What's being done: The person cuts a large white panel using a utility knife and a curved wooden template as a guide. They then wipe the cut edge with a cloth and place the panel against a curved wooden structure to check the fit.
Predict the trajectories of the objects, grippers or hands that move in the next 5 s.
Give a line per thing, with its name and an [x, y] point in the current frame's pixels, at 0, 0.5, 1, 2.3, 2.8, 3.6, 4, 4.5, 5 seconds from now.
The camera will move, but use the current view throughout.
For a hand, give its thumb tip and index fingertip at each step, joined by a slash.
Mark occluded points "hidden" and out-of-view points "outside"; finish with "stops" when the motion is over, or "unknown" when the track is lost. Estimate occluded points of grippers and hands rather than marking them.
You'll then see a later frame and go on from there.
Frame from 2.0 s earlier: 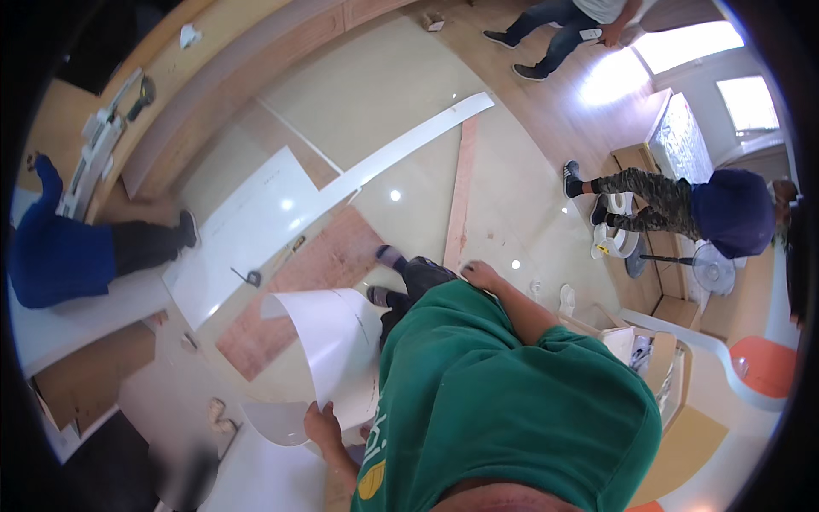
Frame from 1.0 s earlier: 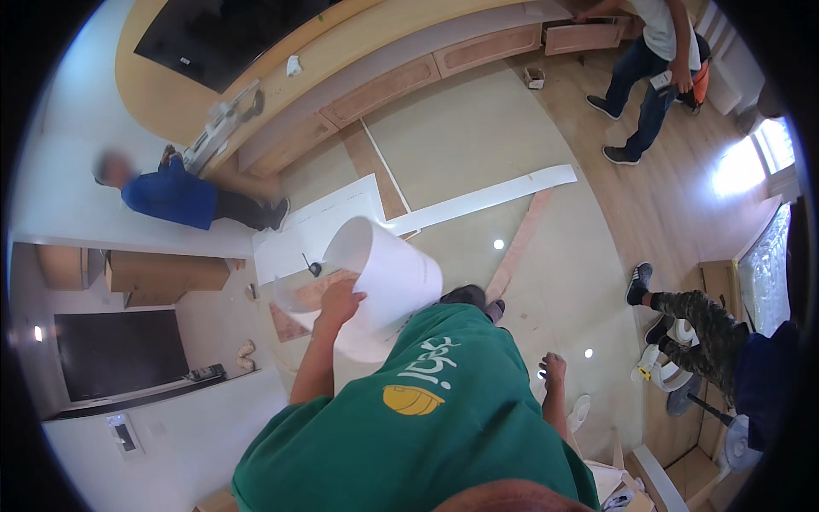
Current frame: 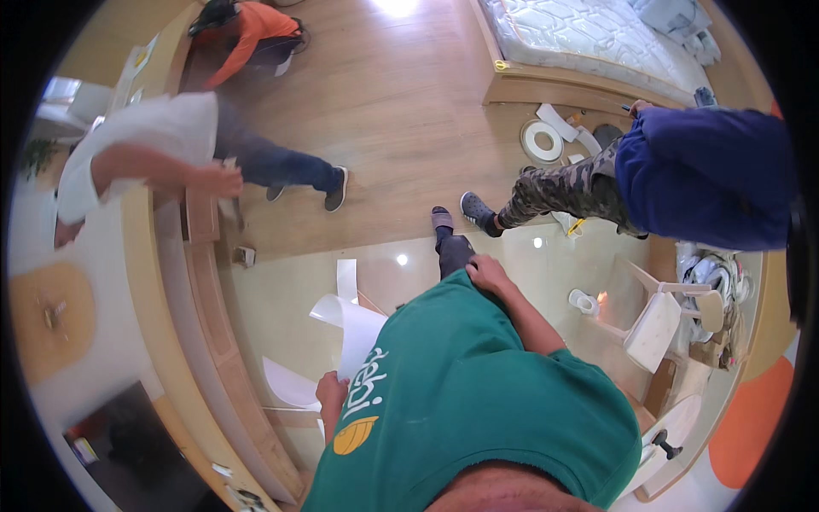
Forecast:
white rectangular flexible panel: [357, 339] [338, 224] [315, 164] [370, 82] [436, 126] [448, 305] [518, 339] [547, 336] [559, 354]
left hand: [349, 381]/[340, 378] [346, 279]/[338, 285] [335, 183]/[332, 191] [324, 72]/[328, 73] [337, 102]/[342, 103] [471, 275]/[483, 274] [541, 330]/[551, 326] [564, 324]/[575, 316] [556, 354]/[560, 340]
right hand: [468, 269]/[473, 264] [441, 131]/[445, 134] [406, 55]/[410, 59] [297, 37]/[299, 34] [299, 119]/[303, 119] [235, 223]/[248, 217] [332, 320]/[336, 314] [408, 396]/[403, 392] [567, 473]/[568, 471]

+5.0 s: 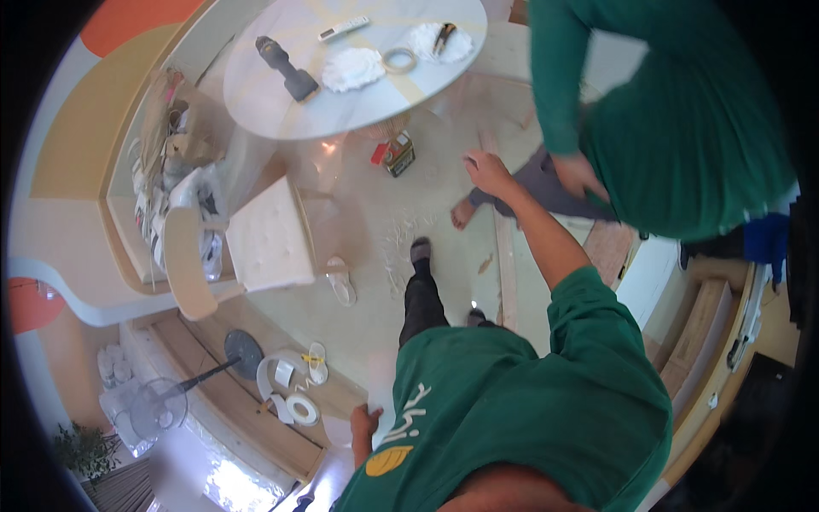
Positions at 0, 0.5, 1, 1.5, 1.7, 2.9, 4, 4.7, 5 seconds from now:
white rectangular flexible panel: [380, 384] [354, 343] [348, 321] [451, 368] [481, 381] [611, 328] [563, 274] [559, 248] [560, 246]
yellow and black utility knife: [444, 37] [436, 37] [459, 238] [542, 393] [561, 385] [657, 378] [623, 290] [603, 296] [598, 297]
left hand: [382, 411]/[371, 412] [354, 388]/[343, 392] [326, 355]/[315, 352] [411, 383]/[406, 377] [453, 390]/[450, 386] [618, 297]/[618, 290] [539, 247]/[532, 241] [506, 251]/[502, 231] [512, 251]/[509, 232]
right hand: [470, 163]/[466, 160] [447, 43]/[440, 38] [448, 258]/[448, 248] [515, 384]/[512, 391] [536, 367]/[530, 377] [636, 376]/[639, 377] [604, 289]/[605, 300] [585, 302]/[596, 302] [580, 301]/[589, 303]

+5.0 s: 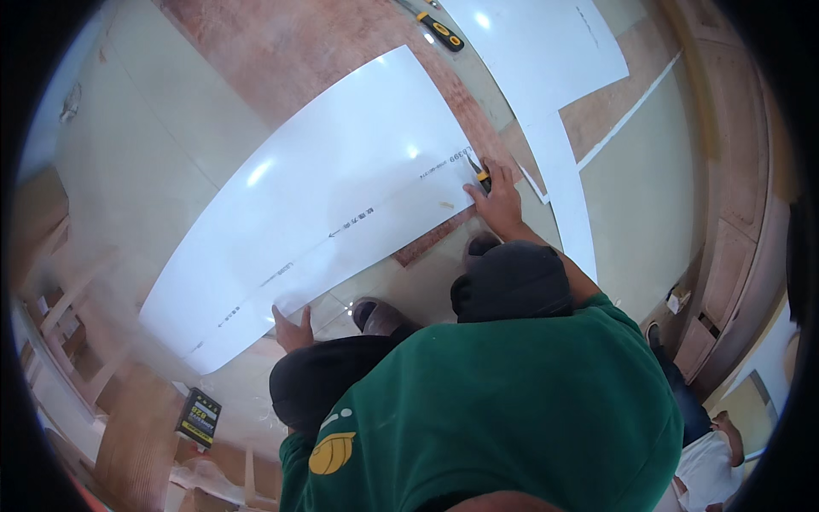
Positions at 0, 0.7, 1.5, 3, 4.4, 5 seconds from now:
white rectangular flexible panel: [314, 205] [330, 197] [363, 197] [300, 223] [405, 196] [405, 196]
yellow and black utility knife: [482, 177] [589, 180] [603, 201] [589, 198] [703, 199] [681, 202]
large L-shaped white sheet: [537, 45] [521, 34] outside outside outside outside
long plywood template with white edge: [608, 109] [608, 109] [608, 109] [608, 109] [615, 91] [618, 98]
left hand: [308, 310]/[273, 306] [326, 250]/[319, 226] [427, 226]/[443, 188] [443, 175]/[450, 157] [512, 161]/[505, 131] [530, 169]/[511, 137]
right hand: [469, 190]/[488, 162] [567, 179]/[577, 186] [587, 202]/[592, 208] [579, 205]/[585, 211] [683, 203]/[687, 207] [669, 209]/[677, 210]

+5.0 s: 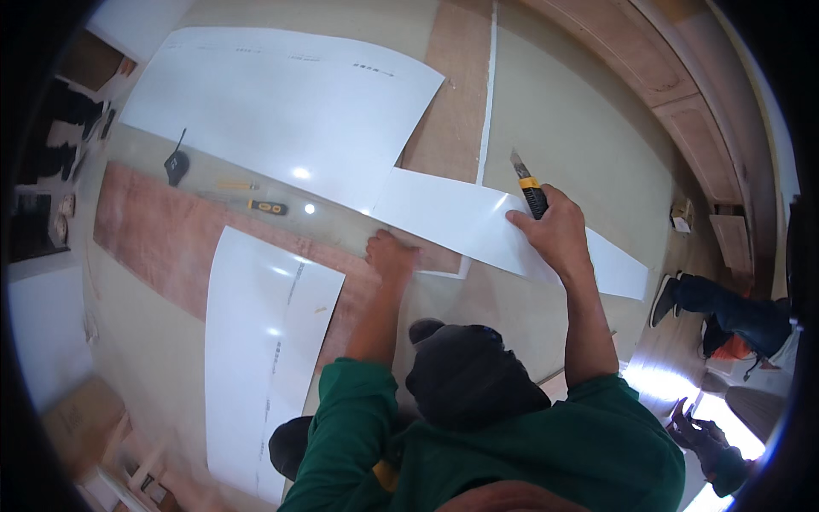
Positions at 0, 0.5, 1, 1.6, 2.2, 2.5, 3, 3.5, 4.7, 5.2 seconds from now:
yellow and black utility knife: [531, 191] [516, 197] [549, 390] outside hidden hidden hidden hidden hidden hidden
long plywood template with white edge: [450, 128] [497, 153] [523, 254] [591, 405] outside outside outside outside [612, 492] [722, 360]
left hand: [416, 253]/[385, 239] [474, 354]/[477, 340] [513, 379]/[513, 372] [533, 315]/[513, 308] [577, 377]/[556, 380] [568, 365]/[567, 380] [575, 388]/[576, 393] [569, 394]/[569, 396] [569, 413]/[564, 411] [686, 462]/[706, 444]
right hand: [516, 214]/[538, 199] [517, 220]/[532, 203] [546, 372]/[539, 374] outside unknown

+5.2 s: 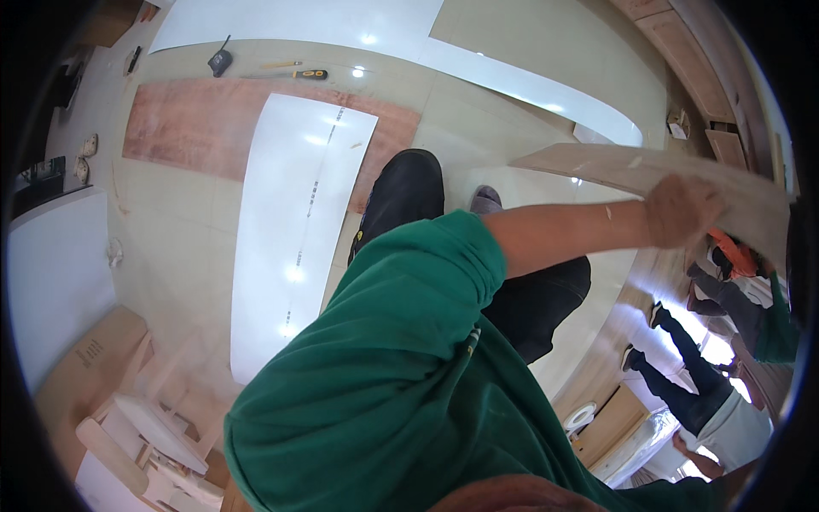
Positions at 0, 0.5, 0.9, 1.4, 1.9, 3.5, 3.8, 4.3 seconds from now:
yellow and black utility knife: hidden [561, 172] [519, 126] [340, 124] [440, 152] [417, 141] [412, 141] [401, 140]
long plywood template with white edge: [717, 195] [575, 44] [376, 65] [322, 157] [332, 161] [331, 147] [332, 151] [343, 159]
left hand: [706, 231]/[716, 204] outside [327, 48]/[312, 44] [255, 109]/[234, 107] [280, 160]/[252, 169] [279, 151]/[251, 161] [277, 152]/[249, 161] [270, 154]/[239, 163]

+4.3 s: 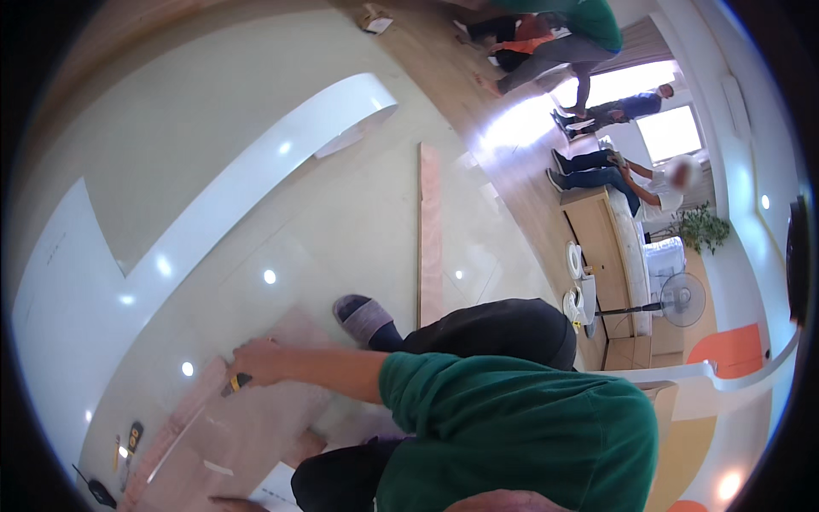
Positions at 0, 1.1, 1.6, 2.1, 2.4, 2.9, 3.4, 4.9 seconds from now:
yellow and black utility knife: [235, 383] [228, 382] [242, 371] [243, 371] [242, 373] [240, 370] stops
long plywood template with white edge: [237, 442] [218, 455] stops
right hand: [252, 387]/[232, 380] [241, 382]/[227, 374] [251, 379]/[232, 366] stops

